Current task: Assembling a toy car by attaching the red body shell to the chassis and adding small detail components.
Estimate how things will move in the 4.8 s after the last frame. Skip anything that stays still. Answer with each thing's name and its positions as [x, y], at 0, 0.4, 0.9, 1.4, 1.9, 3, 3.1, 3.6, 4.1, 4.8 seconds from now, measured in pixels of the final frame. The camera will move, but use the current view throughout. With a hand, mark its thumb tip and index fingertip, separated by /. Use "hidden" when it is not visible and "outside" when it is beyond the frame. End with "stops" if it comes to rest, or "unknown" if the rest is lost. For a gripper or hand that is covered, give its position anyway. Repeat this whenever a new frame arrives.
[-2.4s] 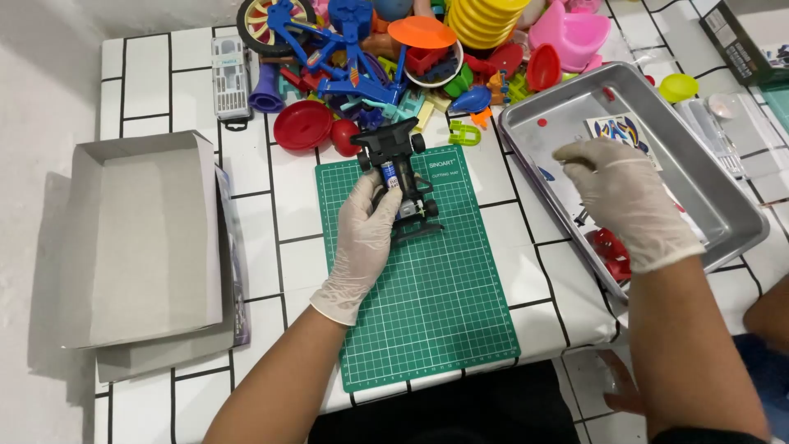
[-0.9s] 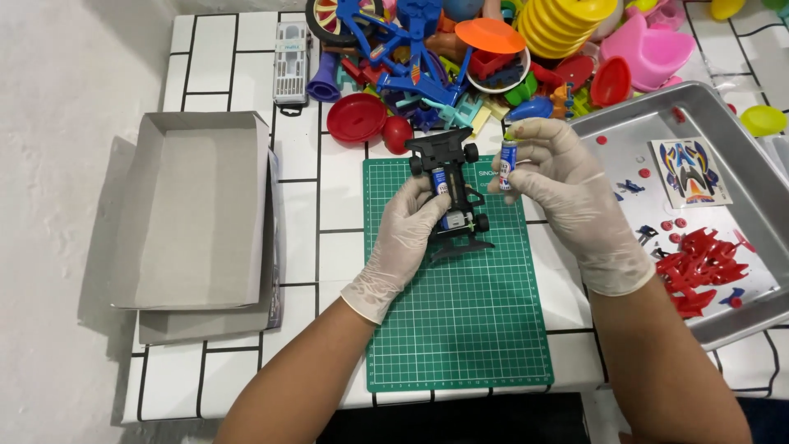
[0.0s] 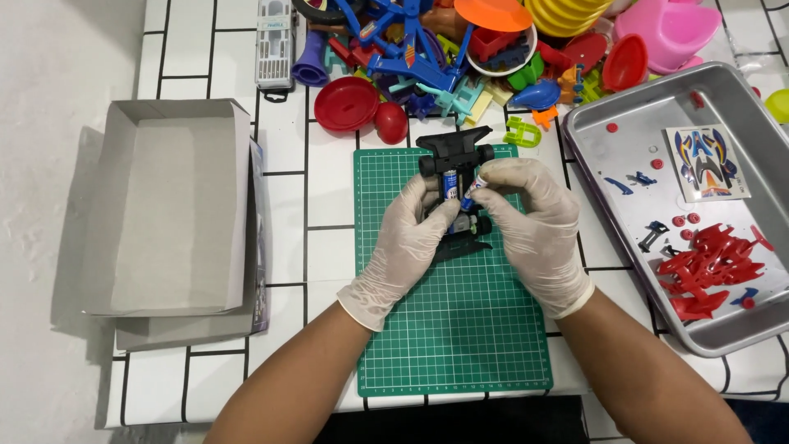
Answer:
right hand: [470, 190]/[485, 176] [462, 190]/[467, 169] [460, 191]/[471, 164] [463, 192]/[476, 161] [461, 193]/[470, 175] stops

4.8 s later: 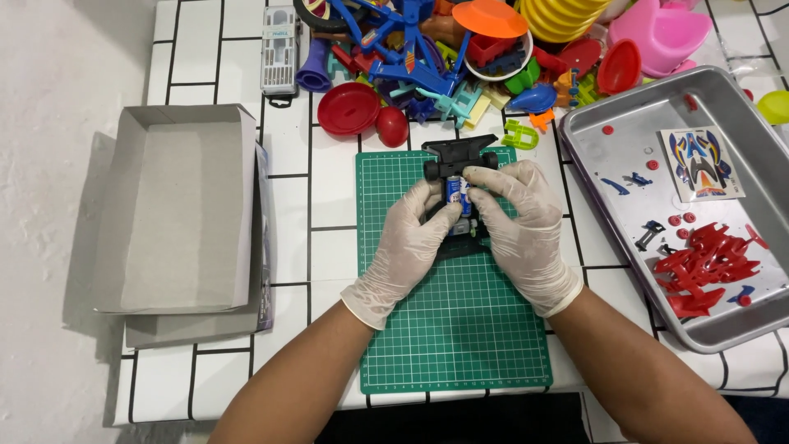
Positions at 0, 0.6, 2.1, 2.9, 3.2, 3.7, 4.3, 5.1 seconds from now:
black toy car chassis: [461, 197] [461, 197] [469, 204] [483, 218] [478, 210] [460, 197] [459, 203] [466, 204]
blue and white AA battery: [454, 191] [454, 191] [463, 201] [477, 211] [470, 207] [452, 192] [451, 196] [458, 200]
blue and white AA battery: [465, 195] [466, 195] [476, 203] [492, 215] [485, 209] [464, 194] [465, 196] [471, 201]
left hand: [468, 204]/[468, 185] [467, 204]/[467, 184] [484, 214]/[477, 191] [495, 228]/[490, 199] [488, 220]/[483, 194] [470, 202]/[464, 181] [474, 211]/[467, 186] [476, 214]/[469, 188]
right hand: [470, 189]/[471, 173] [470, 189]/[472, 175] [490, 178]/[491, 142] [498, 184]/[488, 170] [511, 168]/[485, 146] [469, 193]/[471, 180] [467, 193]/[503, 136] [507, 162]/[510, 138]

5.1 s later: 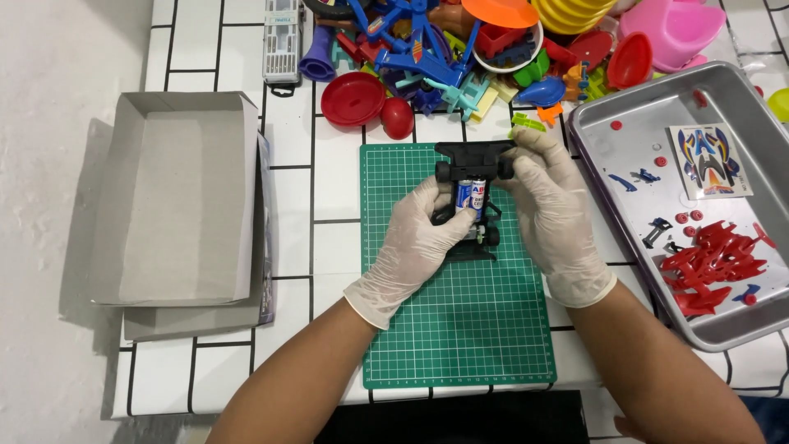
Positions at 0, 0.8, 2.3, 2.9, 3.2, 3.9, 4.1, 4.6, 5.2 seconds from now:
blue and white AA battery: [464, 196] [469, 206] [452, 184] [458, 189] [455, 185] [465, 187] [467, 186] [609, 215] [594, 292]
blue and white AA battery: [477, 197] [481, 207] [467, 184] [471, 191] [471, 191] [484, 185] [488, 182] [674, 106] [690, 207]
left hand: [482, 210]/[475, 183] [490, 220]/[491, 202] [475, 201]/[468, 174] [464, 189]/[468, 171] [459, 188]/[462, 168] [462, 191]/[465, 169] [463, 189]/[463, 167] [449, 190]/[462, 183] [447, 193]/[460, 179]
right hand: [515, 158]/[517, 134] [480, 183]/[484, 161] [495, 170]/[520, 132] [467, 197]/[478, 173] [450, 206]/[474, 182] [466, 203]/[488, 153] [465, 197]/[489, 148] [678, 117]/[679, 106] [690, 223]/[687, 194]

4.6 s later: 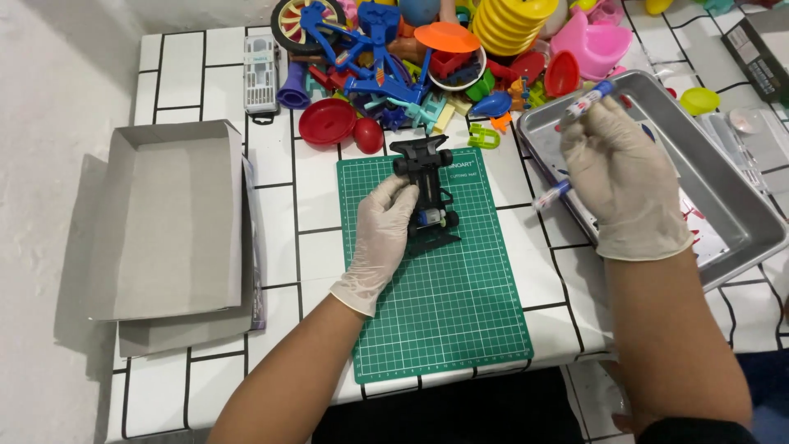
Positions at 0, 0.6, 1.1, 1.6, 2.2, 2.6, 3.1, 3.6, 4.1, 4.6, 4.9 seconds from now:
black toy car chassis: [427, 194] [425, 194] [425, 194] [429, 197] [434, 202] [439, 207] [487, 245] [494, 271] [466, 242] [436, 202] [438, 203]
blue and white AA battery: [552, 195] [559, 274] [559, 274] [533, 219] [684, 186] stops
blue and white AA battery: [588, 100] [627, 189] [648, 185] [651, 191] stops
left hand: [416, 188]/[427, 181] [415, 190]/[425, 178] [415, 189]/[424, 183] [426, 187]/[427, 178] [422, 196]/[428, 188] [427, 197]/[434, 179] [477, 229]/[476, 222] [490, 261]/[488, 250] [465, 235]/[462, 223] [432, 206]/[432, 176] [435, 206]/[434, 178]
right hand: [592, 108]/[592, 99] [629, 202]/[623, 179] [640, 195]/[654, 181] [541, 232]/[538, 214] [701, 191]/[691, 177] [664, 186]/[681, 161] [585, 251]/[590, 249] [504, 252]/[522, 186] [473, 226]/[476, 171] [458, 231]/[454, 195] [457, 235]/[449, 204]

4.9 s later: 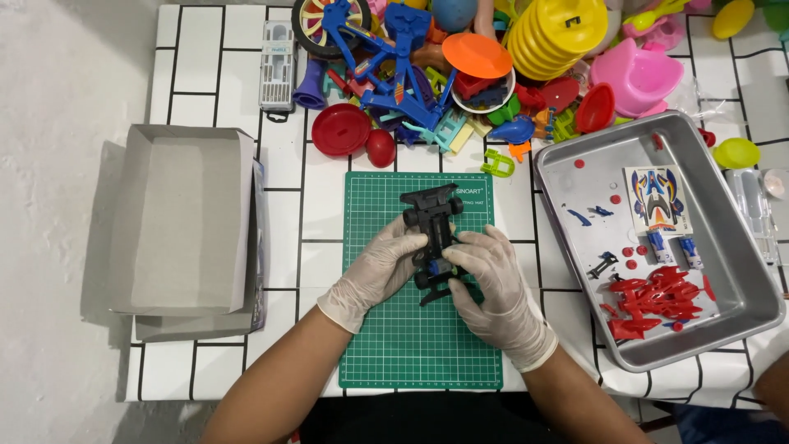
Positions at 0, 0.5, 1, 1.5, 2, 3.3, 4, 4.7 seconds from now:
small black plastic clip: [602, 265] [602, 265] [602, 265] [602, 265] [602, 265] [606, 268] [575, 250] [462, 228]
right hand: [452, 276]/[447, 251] [456, 274]/[446, 254] [510, 247]/[504, 264] [521, 234]/[513, 245] [510, 240]/[495, 229] [615, 260]/[616, 259] [569, 243]/[577, 230] [467, 224]/[475, 211]

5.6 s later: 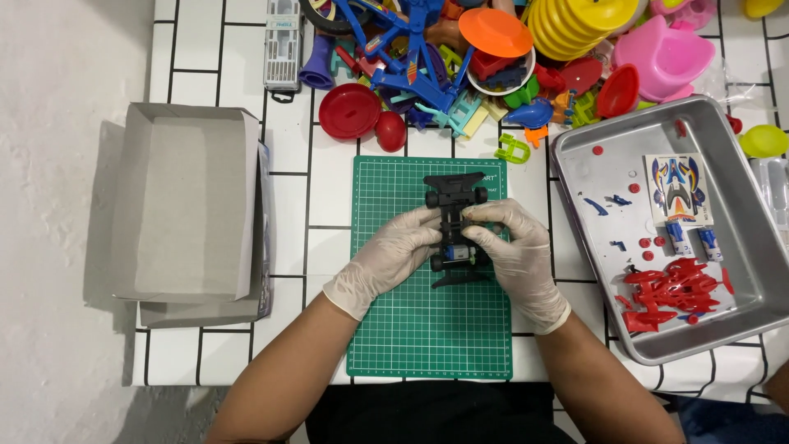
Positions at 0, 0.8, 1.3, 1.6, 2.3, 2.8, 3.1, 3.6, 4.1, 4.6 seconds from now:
left hand: [449, 239]/[460, 201] [450, 225]/[455, 202] [450, 224]/[452, 205] [455, 221]/[457, 199] [457, 231]/[458, 201] [460, 233]/[461, 202] [461, 234]/[461, 202] [460, 234]/[460, 204] [462, 238]/[463, 205] [440, 219]/[443, 201]
right hand: [457, 230]/[467, 214] [461, 231]/[472, 216] [467, 236]/[480, 216] [459, 230]/[467, 215] [463, 235]/[475, 213] [468, 232]/[478, 208] [466, 234]/[478, 209] [461, 235]/[475, 210] [462, 234]/[475, 206] [591, 258]/[585, 277]

